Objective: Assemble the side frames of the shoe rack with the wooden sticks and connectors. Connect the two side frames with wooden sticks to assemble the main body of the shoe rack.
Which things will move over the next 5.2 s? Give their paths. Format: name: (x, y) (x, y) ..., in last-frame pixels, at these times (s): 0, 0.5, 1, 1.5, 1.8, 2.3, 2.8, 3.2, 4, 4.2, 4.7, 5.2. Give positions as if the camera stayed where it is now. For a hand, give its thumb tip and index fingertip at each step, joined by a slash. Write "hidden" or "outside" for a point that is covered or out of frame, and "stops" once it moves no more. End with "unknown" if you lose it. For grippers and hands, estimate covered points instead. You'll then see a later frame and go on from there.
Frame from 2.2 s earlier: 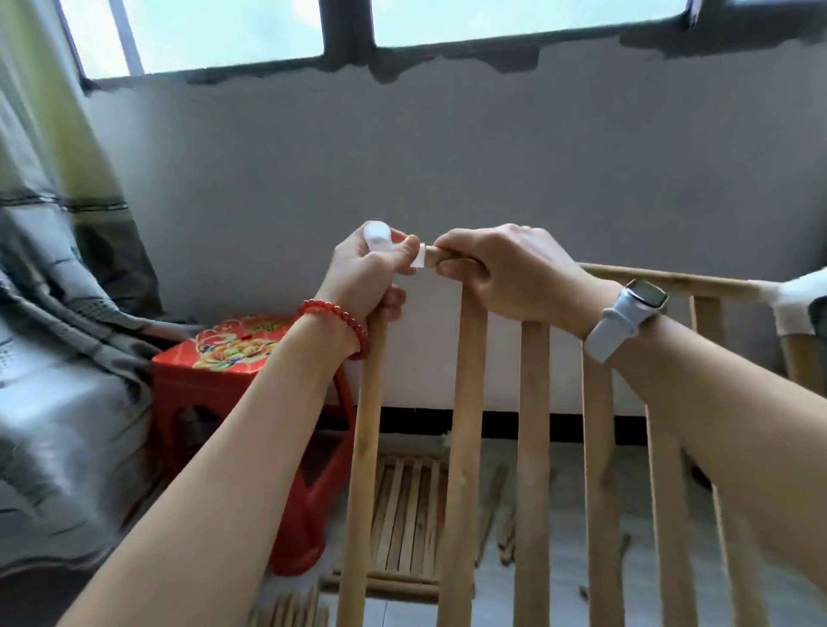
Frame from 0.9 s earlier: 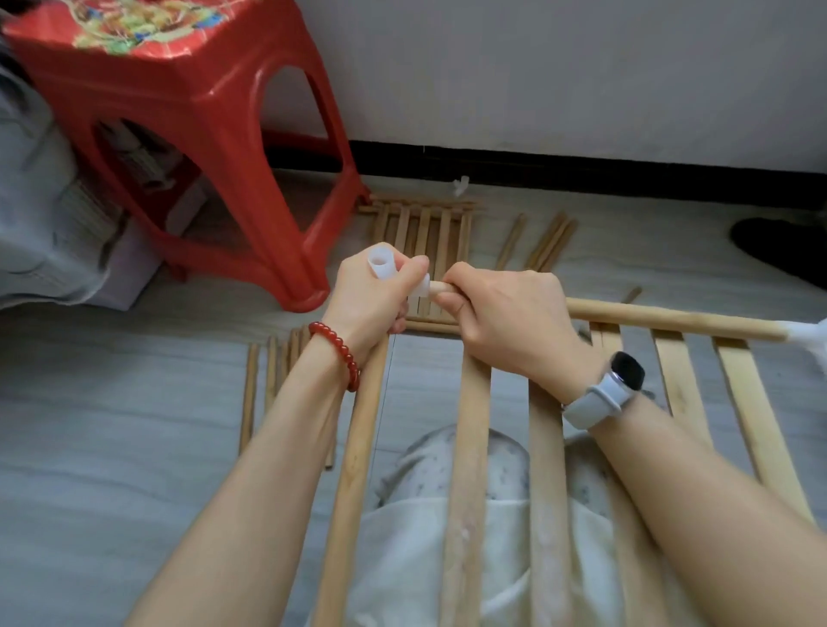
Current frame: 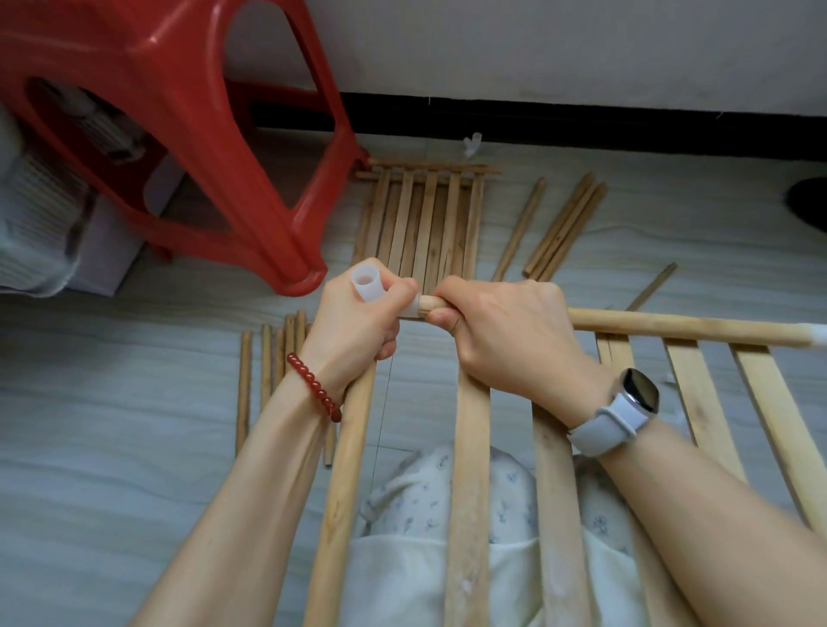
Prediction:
slatted wooden shelf panel with white corner connectors: (562, 478) (562, 472) (671, 584) hidden hidden (526, 349) (493, 384) (490, 387) (490, 375) (485, 384) stops
round wooden stick: hidden hidden hidden hidden hidden hidden (331, 368) (331, 368) (331, 368) (331, 368) (331, 368) (336, 384)
left hand: (410, 279)/(393, 295) (420, 268)/(410, 293) (429, 170)/(420, 215) unknown
right hand: (429, 300)/(441, 300) (426, 314)/(433, 283) (569, 257)/(571, 244) unknown

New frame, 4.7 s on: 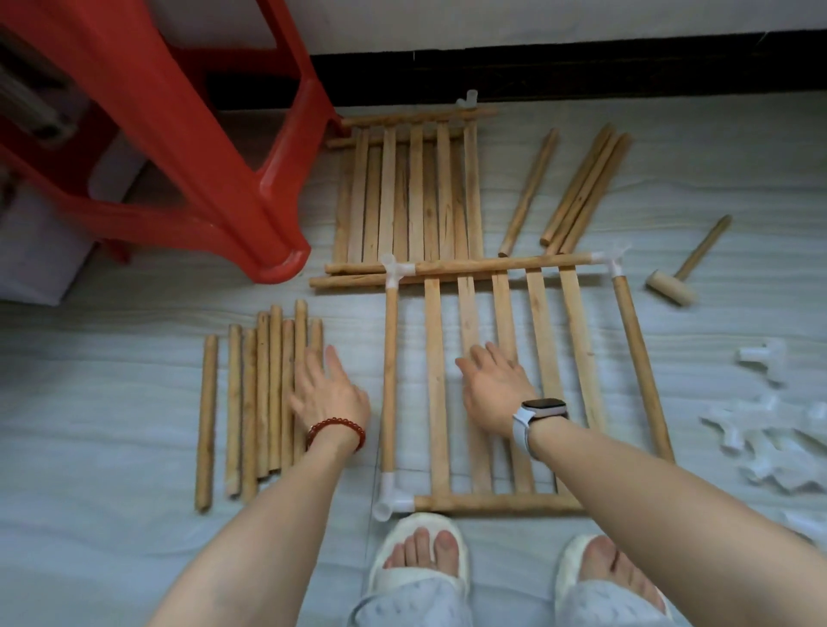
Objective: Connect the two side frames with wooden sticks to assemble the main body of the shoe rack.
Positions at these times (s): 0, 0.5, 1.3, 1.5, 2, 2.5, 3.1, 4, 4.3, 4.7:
round wooden stick: (315, 381) (321, 393) (316, 357) (371, 341) (538, 402) (535, 413) (548, 407) outside outside outside
round wooden stick: (301, 368) (308, 374) (305, 353) (362, 339) (531, 391) (523, 406) (516, 409) (546, 456) stops
round wooden stick: (287, 394) (296, 381) (294, 360) (352, 337) (513, 393) (507, 399) (501, 405) (519, 432) stops
round wooden stick: (275, 388) (285, 375) (280, 360) hidden hidden hidden hidden (453, 381) stops
round wooden stick: (262, 394) (273, 381) (279, 388) stops
left hand: (350, 384)/(324, 344) (326, 403)/(292, 378) (306, 373)/(282, 357) (364, 359)/(351, 335) (538, 414)/(528, 386) (531, 427)/(515, 394) (541, 423)/(502, 378) (599, 510)/(630, 483) (596, 507)/(630, 481) (603, 510)/(631, 484)
right hand: (473, 383)/(459, 357) (455, 383)/(442, 361) (468, 376)/(450, 352) (497, 381)/(486, 363) (564, 353)/(553, 366) (568, 372)/(568, 372) (576, 374)/(568, 385) outside outside (819, 499)/(797, 493)

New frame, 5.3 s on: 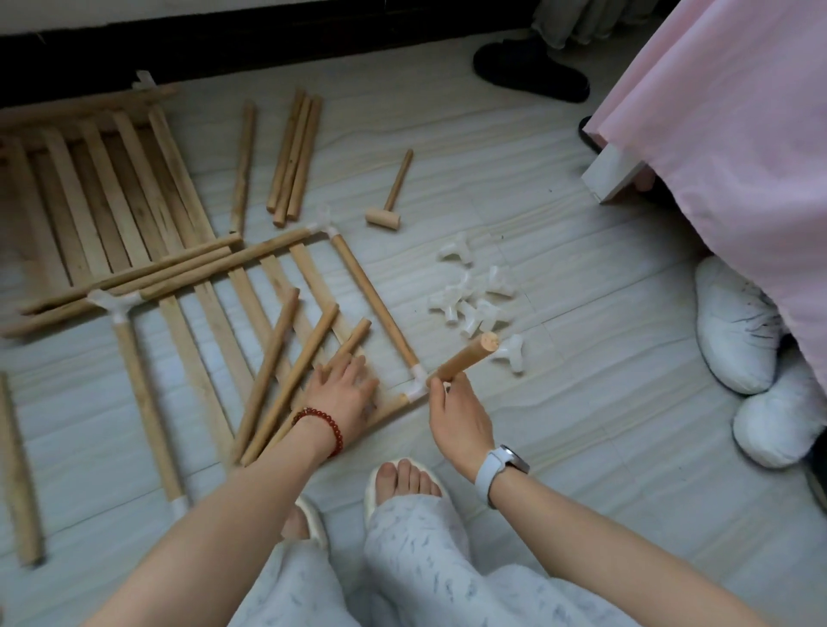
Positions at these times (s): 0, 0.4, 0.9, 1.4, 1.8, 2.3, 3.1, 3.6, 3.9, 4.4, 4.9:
round wooden stick: (319, 385) (315, 396) (318, 382) (341, 151) (342, 145) (350, 144) (308, 135) (298, 135) stops
round wooden stick: (289, 384) (290, 380) (287, 372) (273, 323) (273, 323) (273, 323) (273, 323) (244, 347) (207, 304) outside outside
round wooden stick: (265, 375) (276, 377) (260, 359) (285, 358) stops
left hand: (364, 397)/(375, 372) (279, 399)/(252, 360) (280, 378)/(261, 363) (275, 342)/(256, 287) (277, 349)/(255, 286) (276, 346)/(251, 282) (278, 346)/(259, 285) (273, 322)/(259, 316) (204, 302)/(208, 308) outside outside
right hand: (434, 373)/(436, 379) (353, 368)/(350, 386) (316, 349)/(332, 351) (338, 146)/(335, 143) (338, 145)/(341, 144) (344, 143)/(361, 140) (310, 146)/(306, 144) (291, 283)/(294, 255) (266, 310)/(275, 271) (225, 386)/(208, 324) (228, 386)/(205, 320)

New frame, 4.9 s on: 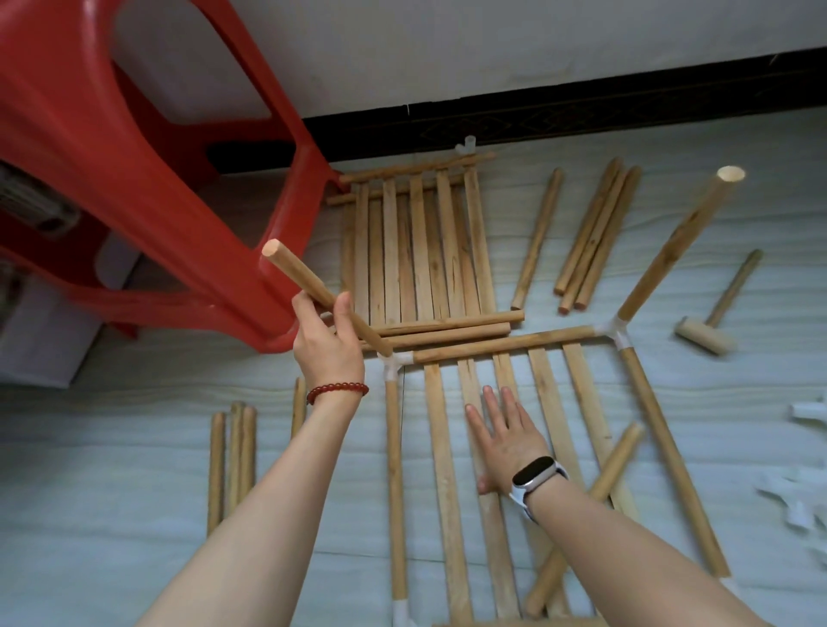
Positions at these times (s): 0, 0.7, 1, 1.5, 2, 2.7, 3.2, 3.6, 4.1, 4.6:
round wooden stick: (331, 300) (338, 307) (348, 316) (352, 294) (347, 301) (351, 292) stops
round wooden stick: (584, 520) (584, 520) (584, 520) (584, 520) (584, 520) (584, 520) (524, 449) (324, 595) outside outside
left hand: (339, 290)/(319, 291) (346, 293)/(327, 302) (354, 308)/(338, 315) (366, 300)/(359, 305) (371, 316)/(363, 321) (479, 452)/(464, 432) (524, 501)/(509, 495) (387, 584)/(373, 584) outside outside
right hand: (473, 475)/(469, 395) (473, 478)/(468, 395) (475, 475)/(468, 395) (473, 478)/(468, 395) (475, 476)/(469, 393) (556, 415)/(538, 386) (637, 483)/(616, 445) (523, 598)/(478, 567) (494, 594)/(466, 557) (512, 591)/(466, 541)

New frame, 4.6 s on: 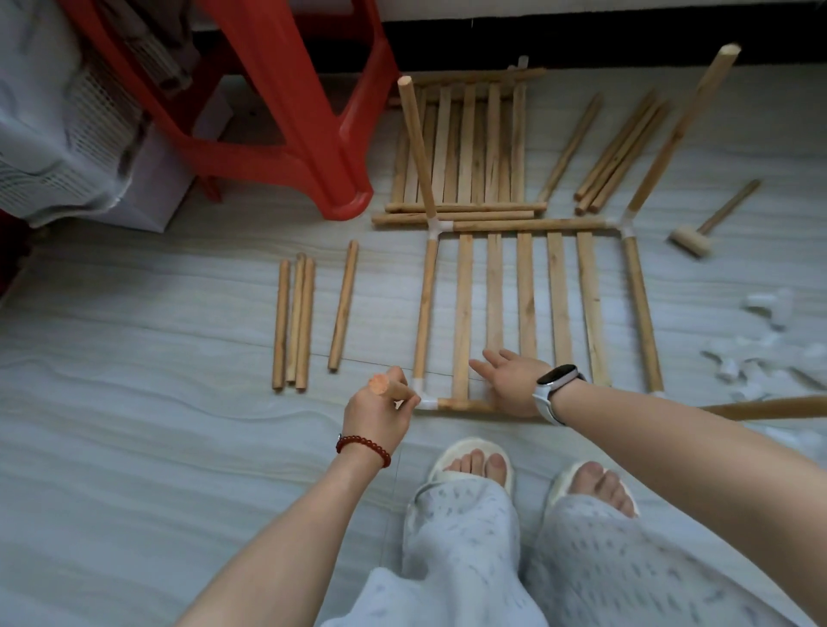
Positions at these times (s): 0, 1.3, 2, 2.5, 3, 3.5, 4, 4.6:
round wooden stick: (397, 390) (379, 383) (390, 385) stops
white plastic corner connector: (727, 352) (727, 352) (727, 352) (727, 352) (727, 352) (727, 352) (715, 356) outside
left hand: (415, 393)/(404, 401) (409, 391)/(397, 394) (413, 395)/(403, 397) (354, 341)/(348, 320) (574, 206)/(569, 194) (663, 315)/(668, 288) (641, 337)/(642, 311) outside/(822, 297)
right hand: (503, 382)/(473, 354) (528, 390)/(493, 364) (534, 392)/(495, 370) (496, 340)/(490, 327) (714, 213)/(682, 220) (777, 346)/(762, 316) (731, 349)/(722, 337) outside

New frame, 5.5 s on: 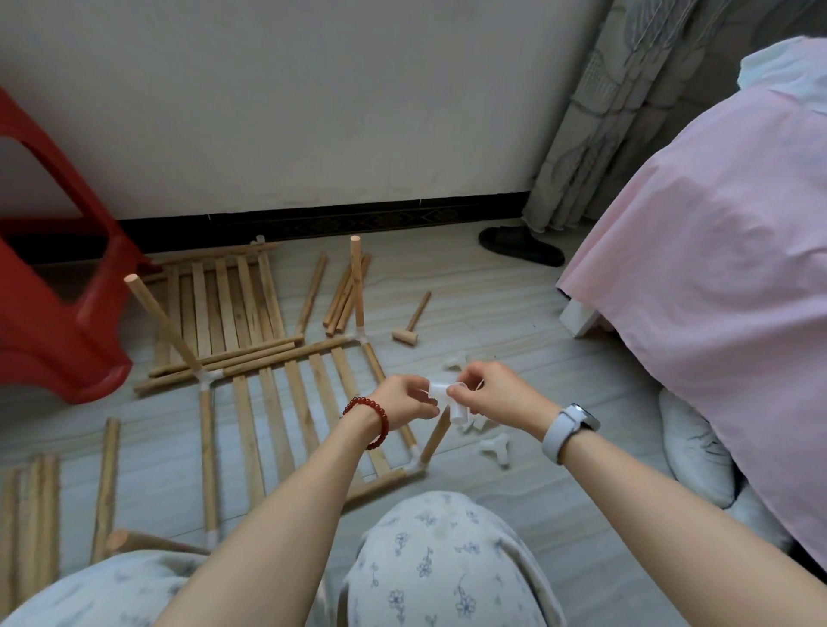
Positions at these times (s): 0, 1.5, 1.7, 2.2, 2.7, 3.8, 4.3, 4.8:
white plastic corner connector: (447, 397) (459, 399) (459, 397) (447, 437) hidden hidden hidden hidden
white plastic corner connector: (456, 362) (456, 362) (456, 362) (456, 362) (450, 366) (355, 229) (351, 234) (360, 238)
left hand: (435, 408)/(437, 395) (460, 408)/(450, 372) (460, 408)/(450, 372) (407, 346)/(403, 332) (365, 316)/(357, 309) (360, 260)/(367, 255) (352, 263)/(362, 248) (359, 256)/(367, 249)
right hand: (448, 385)/(457, 390) (470, 390)/(473, 404) (467, 390)/(474, 404) (467, 358)/(462, 361) (458, 366)/(449, 359) (362, 236)/(345, 216) (351, 221)/(347, 228) (360, 228)/(357, 234)

